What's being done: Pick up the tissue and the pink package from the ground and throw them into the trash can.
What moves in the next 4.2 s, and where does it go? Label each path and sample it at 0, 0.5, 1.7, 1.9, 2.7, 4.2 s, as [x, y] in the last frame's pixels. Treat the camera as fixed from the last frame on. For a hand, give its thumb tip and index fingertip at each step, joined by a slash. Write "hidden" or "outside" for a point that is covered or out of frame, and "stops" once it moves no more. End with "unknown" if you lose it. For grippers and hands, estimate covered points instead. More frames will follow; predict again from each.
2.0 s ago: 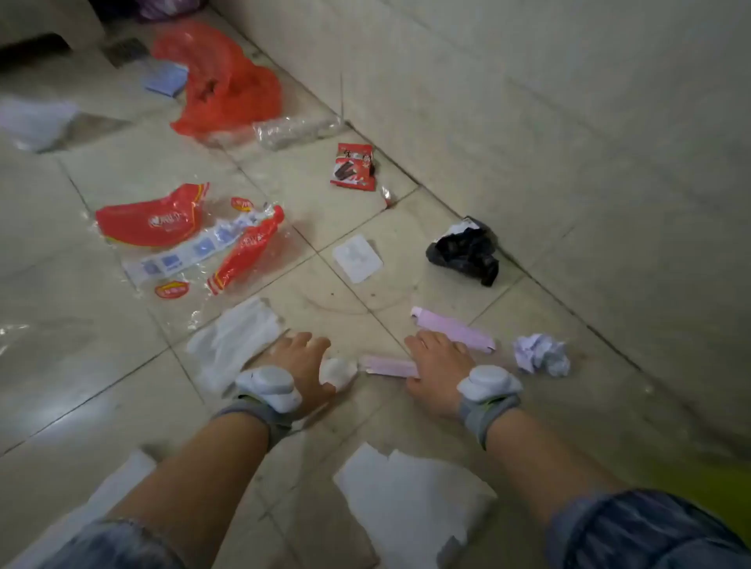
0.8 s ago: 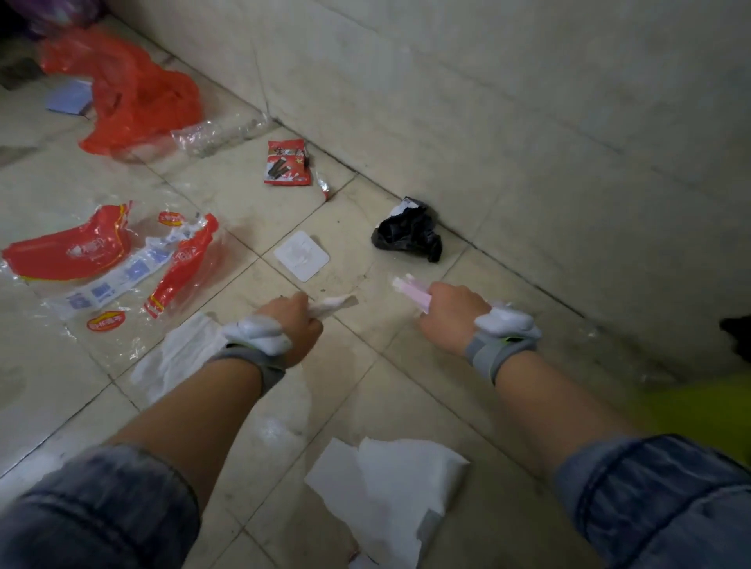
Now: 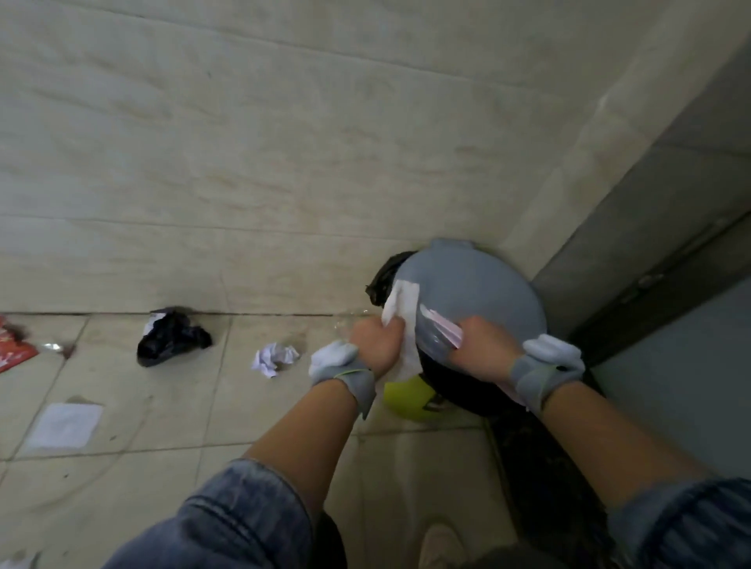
white tissue: [402, 317] [417, 315] [441, 316] [449, 314] hidden hidden
pink paper packages: [442, 327] [459, 350] [459, 348] hidden hidden hidden
torn white paper sheet: [282, 520] [282, 520] [282, 520] [282, 520] [282, 520] [268, 476]
round gray trash can lid: [469, 299] [469, 299] [483, 266] [482, 268] [458, 309] hidden
left hand: [397, 315]/[395, 333] [415, 306]/[406, 321] [435, 300]/[435, 301] [440, 316]/[443, 310] [294, 396]/[301, 392] [249, 444]/[239, 447]
right hand: [443, 348]/[454, 342] [462, 357]/[471, 341] [491, 334]/[492, 316] [494, 341]/[495, 332] [355, 395]/[352, 393] [266, 367]/[266, 365]

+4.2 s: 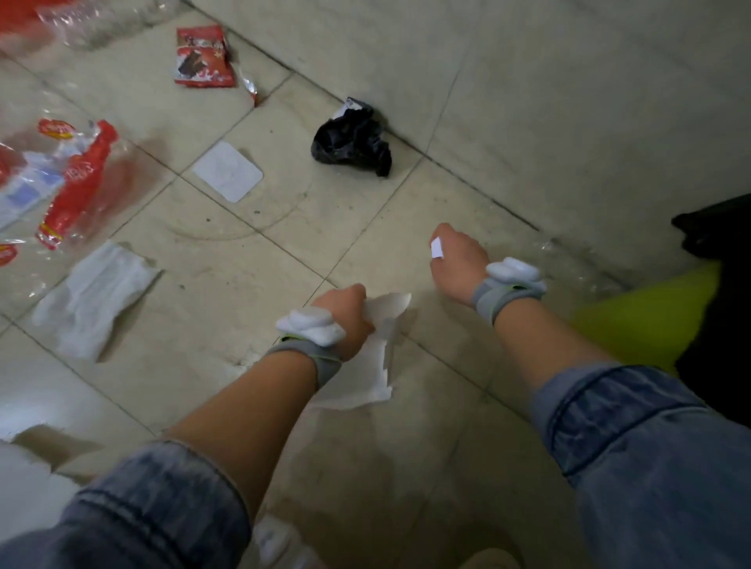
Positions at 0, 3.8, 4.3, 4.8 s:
torn white paper sheet: [366, 358] outside hidden hidden
left hand: [371, 315]/[360, 311] outside [617, 230]/[607, 195] [391, 199]/[392, 160]
right hand: [439, 242]/[438, 241] outside outside/[741, 342] [509, 255]/[520, 228]

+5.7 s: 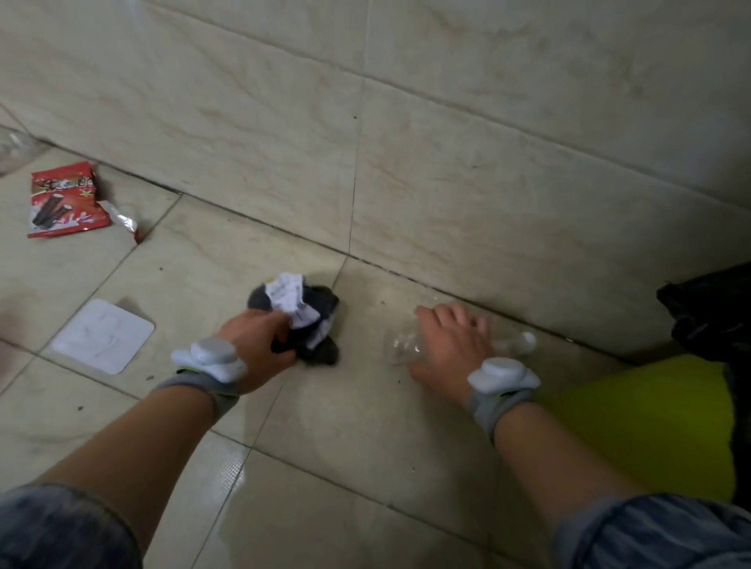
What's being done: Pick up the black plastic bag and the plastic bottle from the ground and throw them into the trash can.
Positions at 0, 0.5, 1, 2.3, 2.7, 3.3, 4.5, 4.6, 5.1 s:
crumpled black plastic bag: [298, 319] [294, 415] [491, 336] hidden hidden outside hidden hidden hidden
crushed clear plastic bottle: [452, 344] [398, 385] [707, 474] outside outside hidden hidden hidden hidden
left hand: [300, 349]/[299, 332] [284, 404]/[288, 398] [485, 343]/[469, 405] unknown
right hand: [413, 360]/[416, 317] [392, 428]/[417, 383] outside/[696, 486] outside outside unknown

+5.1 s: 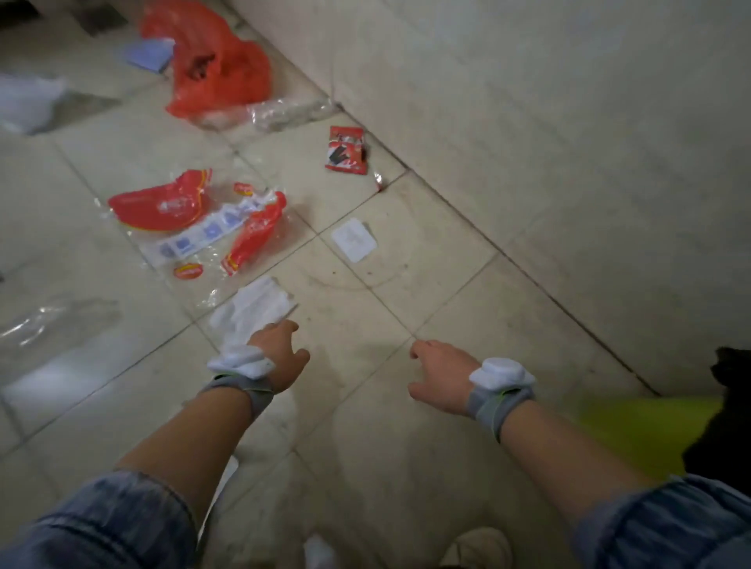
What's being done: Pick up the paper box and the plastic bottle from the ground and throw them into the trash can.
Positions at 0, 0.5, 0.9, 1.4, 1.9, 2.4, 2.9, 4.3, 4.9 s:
flattened white and red paper box: [223, 481] [223, 481] [223, 481] [142, 497] [380, 335] [657, 386] [703, 415] outside outside
small white plastic bottle: [319, 553] [319, 553] outside [292, 523] [445, 394] outside hidden hidden hidden
left hand: [307, 346]/[293, 321] [206, 492]/[165, 459] [211, 566]/[171, 510] [174, 505]/[180, 454] [329, 318]/[329, 295] [568, 351]/[552, 336] [622, 367]/[621, 370] outside outside
right hand: [407, 381]/[411, 354] [284, 479]/[288, 445] outside/[303, 551] [273, 479]/[297, 473] [433, 339]/[448, 341] outside outside outside outside

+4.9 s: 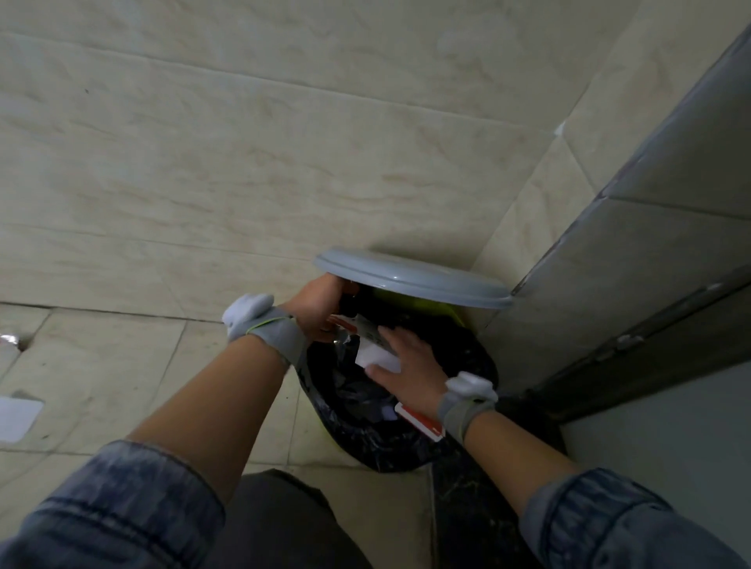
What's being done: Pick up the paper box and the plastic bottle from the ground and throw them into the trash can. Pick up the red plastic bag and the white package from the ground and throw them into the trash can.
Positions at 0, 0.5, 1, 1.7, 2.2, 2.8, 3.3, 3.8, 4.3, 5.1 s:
flattened white and red paper box: [380, 361] [352, 383] [361, 376] hidden hidden hidden hidden hidden hidden hidden
wrinkled white tissue: outside outside outside outside outside outside outside outside [36, 337] [315, 294]
red and clear plastic bag: outside outside outside outside outside outside outside outside [26, 352] [276, 280]
flat white square package: [16, 419] [16, 419] [16, 419] [16, 419] [16, 419] [16, 419] [25, 408] [34, 396] [113, 346] [356, 269]
round gray trash can lid: [413, 278] [433, 277] [418, 290] [410, 311] stops
left hand: [352, 289]/[356, 304] [350, 267]/[354, 275] [338, 285]/[334, 300] [116, 409]/[128, 387] outside outside outside outside [55, 326]/[72, 346] [329, 248]/[319, 259]
right hand: [368, 365]/[380, 327] [349, 397]/[350, 364] [359, 383]/[364, 361] [181, 413]/[185, 390] [13, 476]/[26, 442] outside outside [19, 403]/[31, 413] [97, 333]/[86, 349] [327, 293]/[327, 273]

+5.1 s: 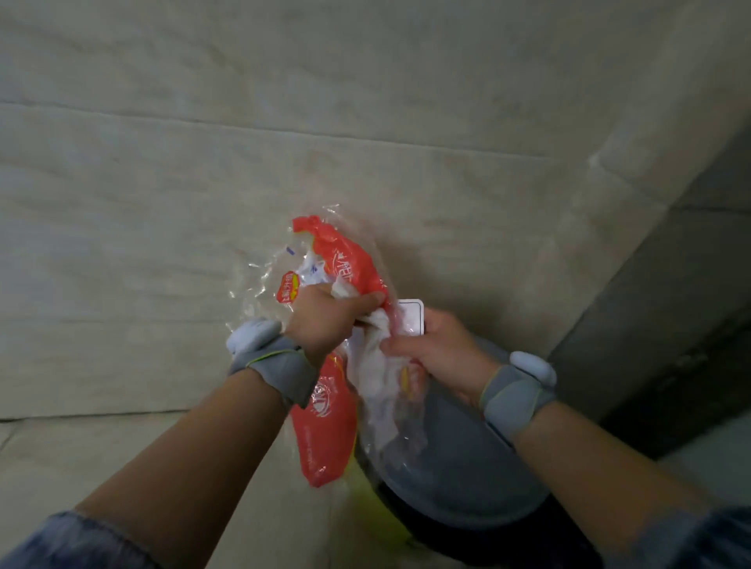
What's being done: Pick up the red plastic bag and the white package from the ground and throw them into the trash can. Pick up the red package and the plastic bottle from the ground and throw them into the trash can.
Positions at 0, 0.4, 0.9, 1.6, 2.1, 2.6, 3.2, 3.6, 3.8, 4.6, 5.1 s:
wrinkled white tissue: [371, 352] [443, 369] [506, 368] [632, 378] [478, 457] hidden hidden hidden hidden hidden hidden
red and clear plastic bag: [329, 340] [406, 339] [469, 342] [590, 352] [473, 412] [433, 437] [402, 443] [403, 460] hidden hidden hidden
flat white square package: [407, 319] [483, 343] [569, 354] [690, 392] hidden hidden hidden hidden hidden hidden hidden
round gray trash can lid: [464, 452] [464, 452] [458, 441] [444, 336] [476, 312] [483, 322] [481, 329] [465, 382] [429, 433] [13, 300] hidden
left hand: [381, 298]/[366, 312] [422, 368]/[425, 360] [416, 527]/[438, 393] [452, 379]/[415, 313] [448, 323]/[412, 285] [447, 325]/[416, 289] [447, 329]/[414, 297] [436, 404]/[414, 344] [382, 475]/[370, 399] outside outside
right hand: [383, 349]/[378, 328] [449, 359]/[455, 339] [534, 375]/[537, 357] [620, 402]/[613, 370] [504, 416]/[489, 408] [444, 444]/[444, 432] [409, 461]/[400, 447] [415, 491]/[386, 443] outside/[353, 515] outside outside

